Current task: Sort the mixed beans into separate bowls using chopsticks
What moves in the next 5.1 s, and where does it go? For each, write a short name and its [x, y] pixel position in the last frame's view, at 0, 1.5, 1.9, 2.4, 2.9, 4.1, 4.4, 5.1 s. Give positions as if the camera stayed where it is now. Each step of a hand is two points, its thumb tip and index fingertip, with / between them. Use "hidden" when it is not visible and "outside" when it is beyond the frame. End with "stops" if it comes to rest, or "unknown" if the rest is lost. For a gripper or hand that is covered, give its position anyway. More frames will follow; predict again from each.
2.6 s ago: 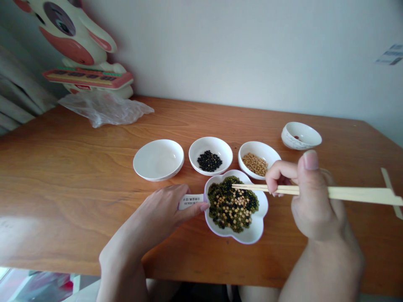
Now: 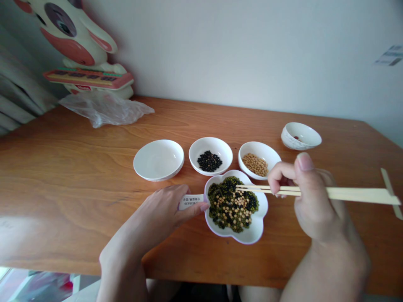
pair of wooden chopsticks: [318, 193] [317, 185] [325, 190] [316, 188] [337, 207] [299, 246] [295, 240] [297, 243]
right hand: [301, 159]/[281, 197] [393, 145]/[286, 180] [354, 148]/[290, 191] [306, 155]/[277, 194] [377, 178]/[300, 199] [324, 226]/[292, 243] [325, 225]/[294, 242] [319, 226]/[293, 239]

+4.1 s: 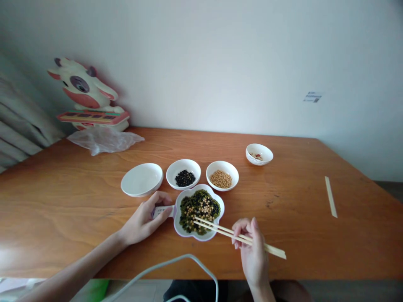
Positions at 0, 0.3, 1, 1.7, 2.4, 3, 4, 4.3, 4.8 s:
pair of wooden chopsticks: [240, 237] [236, 233] [239, 236] [238, 236] [240, 236] [239, 237] [231, 230] [229, 227] [229, 224]
left hand: [171, 209]/[172, 203] [170, 207]/[171, 204] [170, 210]/[170, 205] [170, 210]/[170, 206] [170, 213]/[171, 211] [165, 221]/[168, 215] stops
right hand: [255, 220]/[237, 236] [252, 218]/[237, 235] [250, 220]/[238, 233] [250, 221]/[236, 233] [251, 222]/[236, 233] [249, 223]/[232, 232] [241, 222]/[221, 225] [236, 217]/[220, 224] [238, 216]/[221, 221]

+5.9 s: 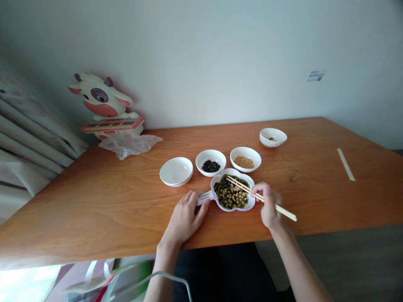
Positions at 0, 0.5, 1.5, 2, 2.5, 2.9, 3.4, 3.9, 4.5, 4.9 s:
pair of wooden chopsticks: [262, 198] [262, 198] [263, 201] [265, 201] [272, 175] [271, 170] [272, 172] [269, 170] stops
left hand: [207, 201]/[207, 198] [206, 200]/[208, 197] [207, 203]/[206, 196] [206, 204]/[208, 194] [204, 203]/[211, 193] [196, 197]/[195, 196] [194, 196]/[193, 210] [195, 197]/[193, 211] stops
right hand: [265, 189]/[252, 197] [262, 189]/[252, 197] [254, 191]/[252, 199] [262, 189]/[252, 197] [268, 162]/[258, 178] [271, 156]/[260, 175] [273, 157]/[258, 178] stops

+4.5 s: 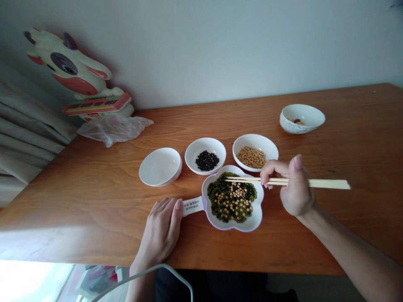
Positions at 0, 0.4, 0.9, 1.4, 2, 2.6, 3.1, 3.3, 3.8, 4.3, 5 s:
right hand: [297, 160]/[265, 187] [299, 159]/[265, 187] [300, 159]/[266, 188] [302, 160]/[268, 189] [308, 159]/[269, 188] [305, 160]/[269, 190] [304, 160]/[267, 189] [305, 162]/[267, 190] [290, 164]/[263, 191] [289, 162]/[263, 190] [299, 166]/[266, 192]

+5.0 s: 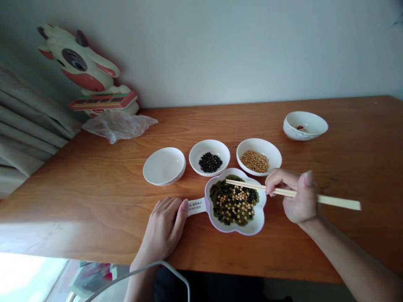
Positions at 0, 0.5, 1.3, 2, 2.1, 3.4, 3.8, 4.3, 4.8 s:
pair of wooden chopsticks: [293, 194] [276, 180] [268, 185] [295, 182] [292, 187] [297, 190] [298, 191] [294, 192] [291, 193]
right hand: [305, 173]/[270, 197] [266, 167]/[263, 183] [251, 189]/[249, 188] [277, 177]/[263, 183] [269, 183]/[260, 187] [284, 180]/[266, 192] [283, 181]/[265, 192] [282, 182]/[262, 191] [275, 183]/[261, 193]

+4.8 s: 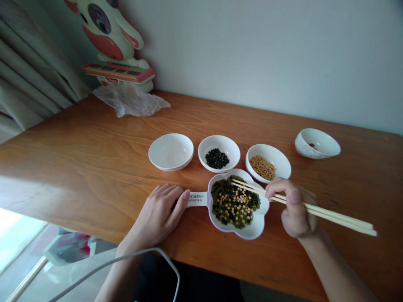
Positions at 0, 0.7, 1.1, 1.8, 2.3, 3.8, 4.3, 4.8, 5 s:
pair of wooden chopsticks: [303, 206] [301, 212] [307, 209] [310, 212] [305, 206] [304, 204] [305, 205] [310, 208] [310, 207]
right hand: [289, 193]/[269, 200] [277, 190]/[266, 203] [304, 188]/[271, 203] [306, 193]/[273, 206] [302, 184]/[270, 203] [301, 179]/[270, 200] [302, 180]/[270, 200] [309, 185]/[273, 202] [309, 184]/[273, 202]

